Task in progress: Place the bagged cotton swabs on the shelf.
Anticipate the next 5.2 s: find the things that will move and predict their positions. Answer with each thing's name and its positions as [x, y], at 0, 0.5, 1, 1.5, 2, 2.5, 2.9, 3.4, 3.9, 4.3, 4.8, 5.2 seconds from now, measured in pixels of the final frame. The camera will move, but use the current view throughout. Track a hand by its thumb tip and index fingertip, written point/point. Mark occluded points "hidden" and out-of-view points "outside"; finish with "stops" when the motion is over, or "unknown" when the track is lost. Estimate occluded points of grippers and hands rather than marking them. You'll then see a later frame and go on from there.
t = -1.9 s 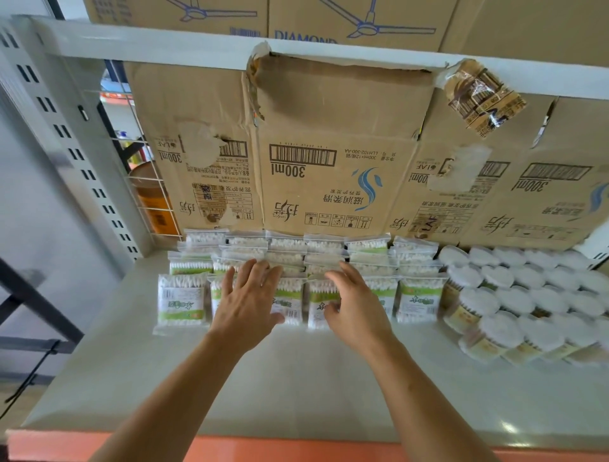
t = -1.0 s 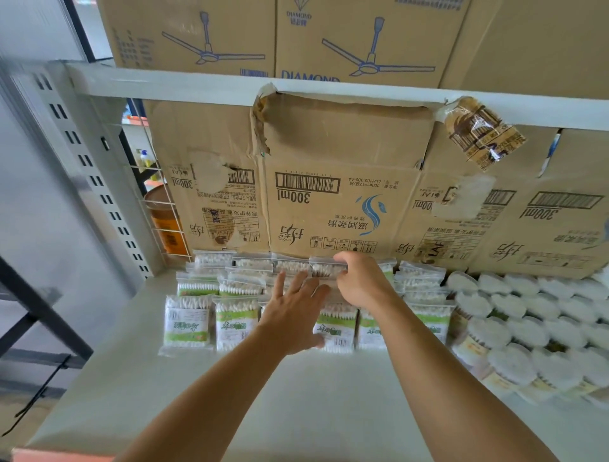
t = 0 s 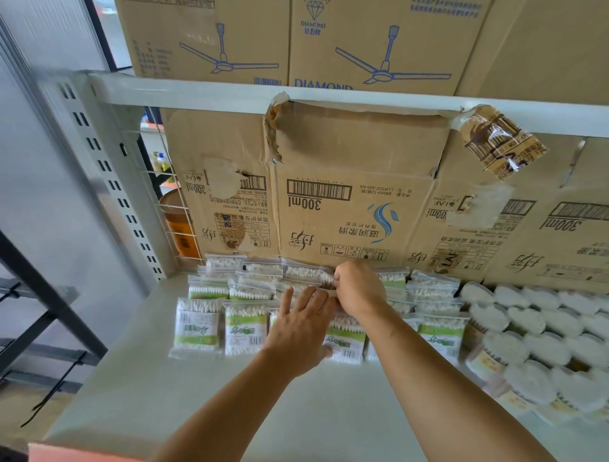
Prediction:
bag of cotton swabs: [333, 277] [333, 271] [362, 269] [341, 269] [338, 278] [344, 275] stops
bag of cotton swabs: [297, 299] [297, 299] [297, 299] [297, 299] [297, 299] [297, 299] [297, 299] [297, 299] [297, 299] [294, 308] [287, 312] [295, 304]
bag of cotton swabs: [295, 333] [295, 333] [295, 333] [295, 333] [295, 333] [295, 333] [295, 333] [295, 333] [295, 333] [302, 346] [296, 352] [298, 350]
left hand: [335, 343]/[336, 295] [337, 342]/[337, 293] [338, 343]/[337, 291] [337, 341]/[336, 290] [337, 340]/[337, 290] [338, 338]/[336, 283] [341, 336]/[328, 272] [272, 334]/[253, 281] [270, 350]/[264, 298] [282, 367]/[278, 323] [271, 351]/[270, 333] [272, 348]/[270, 328]
right hand: [347, 283]/[338, 285] [352, 270]/[345, 271] [359, 260]/[371, 255] [354, 246]/[361, 244] [356, 275]/[352, 263] [400, 277]/[388, 270] [397, 334]/[392, 323] [338, 328]/[330, 316] [295, 318]/[291, 304] [305, 296]/[300, 282] [290, 309]/[300, 322] [317, 291]/[310, 297]

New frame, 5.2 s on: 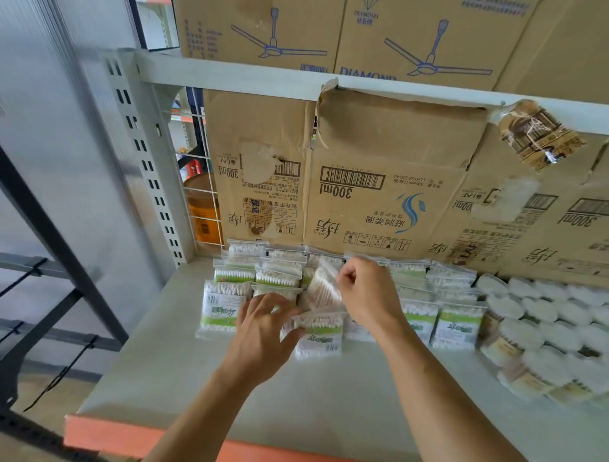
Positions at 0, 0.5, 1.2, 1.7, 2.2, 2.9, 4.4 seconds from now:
bag of cotton swabs: [324, 259] [324, 259] [324, 259] [324, 259] [324, 259] [321, 260] [316, 271]
left hand: [302, 329]/[298, 312] [306, 334]/[304, 312] [307, 327]/[303, 306] [305, 326]/[296, 302] [326, 329]/[323, 274] [321, 332]/[317, 292] [321, 323]/[320, 276]
right hand: [346, 276]/[339, 282] [343, 278]/[328, 266] [319, 278]/[328, 294] [341, 288]/[335, 277] [345, 265]/[336, 258] [329, 278]/[325, 287] [335, 271]/[325, 272]

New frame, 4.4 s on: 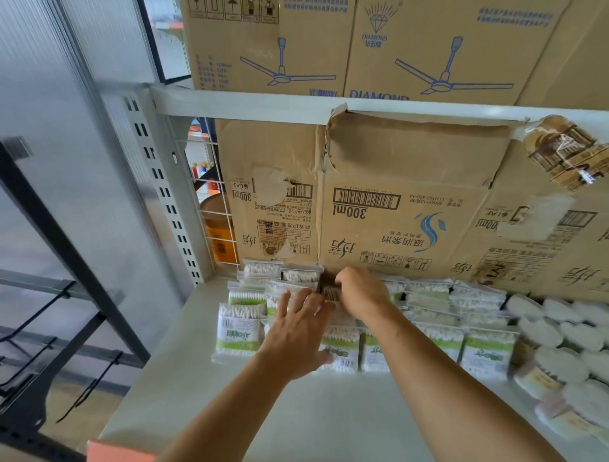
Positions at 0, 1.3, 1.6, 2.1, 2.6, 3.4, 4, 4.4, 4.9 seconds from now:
bag of cotton swabs: [332, 291] [328, 292] [329, 292] [328, 292] [330, 294] [335, 279] [347, 288] [341, 285] [336, 278]
right hand: [352, 292]/[341, 292] [342, 296]/[340, 297] [346, 299]/[343, 299] [343, 299]/[338, 299] [342, 297]/[341, 300] [344, 260]/[347, 265] [369, 266]/[362, 267] [357, 284]/[356, 277] [349, 269]/[349, 262]

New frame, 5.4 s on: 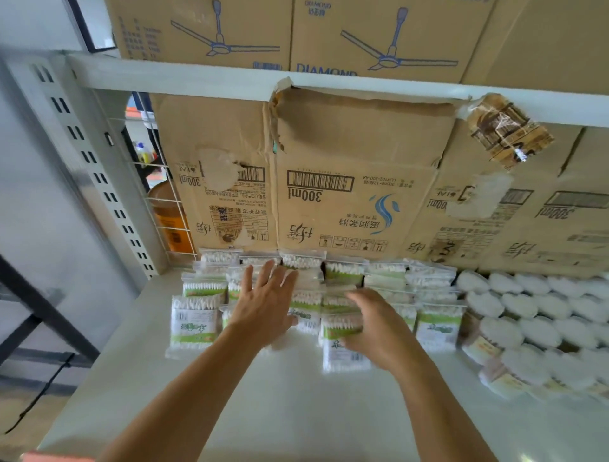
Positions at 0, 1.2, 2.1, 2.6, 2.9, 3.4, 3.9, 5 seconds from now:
bag of cotton swabs: [343, 343] [342, 333] [338, 324] [338, 311] [350, 315] stops
left hand: [302, 311]/[295, 261] [336, 361]/[319, 335] [337, 346]/[319, 330] [331, 326]/[324, 324] [326, 320]/[314, 312] [341, 321]/[342, 278] [352, 340]/[352, 295] [304, 340]/[294, 300]
right hand: [344, 335]/[343, 289] [346, 350]/[342, 297] [343, 340]/[343, 296] [355, 324]/[342, 282] [371, 315]/[377, 280] [399, 345]/[400, 302] [398, 363]/[400, 330] [394, 341]/[404, 290]

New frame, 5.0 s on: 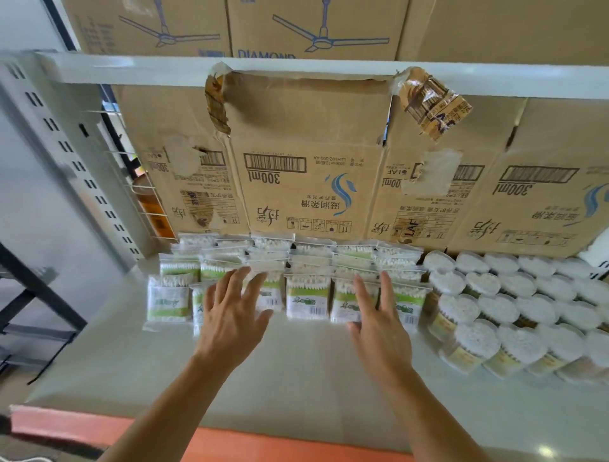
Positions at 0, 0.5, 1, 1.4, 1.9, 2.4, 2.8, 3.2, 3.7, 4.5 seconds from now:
bag of cotton swabs: [233, 243] [233, 243] [233, 243] [233, 243] [227, 245] [229, 247] [229, 249] [224, 240] [227, 230] [222, 244]
bag of cotton swabs: [203, 308] [203, 308] [206, 300] [206, 302] [209, 298] stops
left hand: [267, 315]/[258, 278] [211, 324]/[201, 273] [213, 303]/[216, 258] [205, 320]/[205, 274] [214, 300]/[215, 256] [216, 302]/[217, 261] stops
right hand: [354, 316]/[362, 267] [252, 311]/[253, 287] [229, 264]/[230, 242] [231, 249]/[232, 238] [236, 253]/[225, 241] [237, 238]/[232, 234] [241, 247]/[238, 253] [241, 232]/[232, 236] [226, 223]/[220, 211] [232, 235]/[232, 235]

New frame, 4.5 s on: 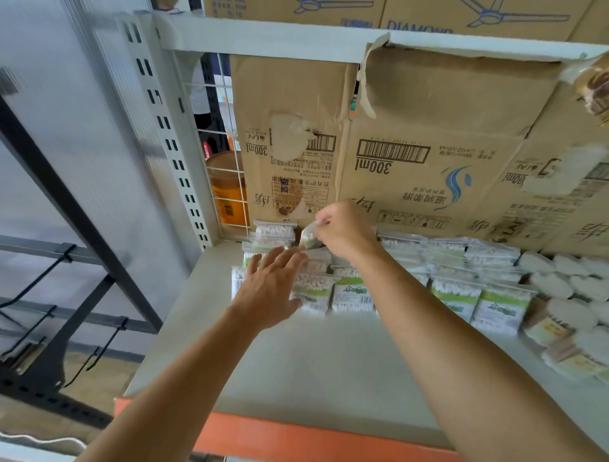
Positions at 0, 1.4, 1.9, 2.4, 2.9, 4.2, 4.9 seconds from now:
left hand: [307, 299]/[306, 255] [316, 295]/[313, 228] [318, 294]/[316, 226] [318, 293]/[310, 224] [268, 297]/[249, 230] [270, 301]/[270, 239] [266, 287]/[272, 239]
right hand: [327, 227]/[323, 227] [353, 293]/[348, 264] [357, 295]/[348, 264] [358, 308]/[352, 260] [332, 297]/[333, 266] [285, 223]/[278, 227] [281, 234]/[275, 229]

